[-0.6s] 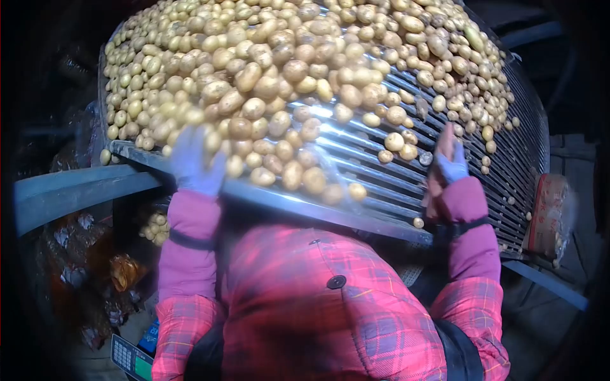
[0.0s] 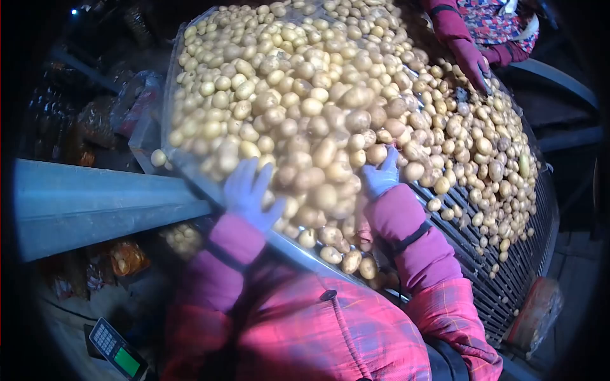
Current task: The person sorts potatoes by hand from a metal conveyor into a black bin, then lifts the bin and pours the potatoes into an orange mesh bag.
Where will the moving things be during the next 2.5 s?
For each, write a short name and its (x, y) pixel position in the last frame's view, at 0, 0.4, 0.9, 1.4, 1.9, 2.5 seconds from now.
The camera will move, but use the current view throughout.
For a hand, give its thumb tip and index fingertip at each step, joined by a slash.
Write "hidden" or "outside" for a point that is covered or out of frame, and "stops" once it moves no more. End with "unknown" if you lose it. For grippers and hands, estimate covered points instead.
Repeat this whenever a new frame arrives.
reddish-pink hand scraper: (368, 211) (382, 200) (401, 185) (422, 168) (398, 294) (329, 169)
heap of yellow potatoes: (305, 162) (277, 137) (259, 123) (272, 159) (274, 174) (284, 106)
left hand: (282, 201)/(268, 164) (270, 167)/(255, 127) (267, 191)/(265, 162) (270, 183)/(259, 147) (321, 282)/(331, 260) (308, 172)/(309, 159)
right hand: (364, 161)/(384, 143) (323, 106)/(342, 93) (287, 52)/(304, 35) (423, 147)/(432, 128) (405, 271)/(421, 260) (334, 139)/(349, 125)

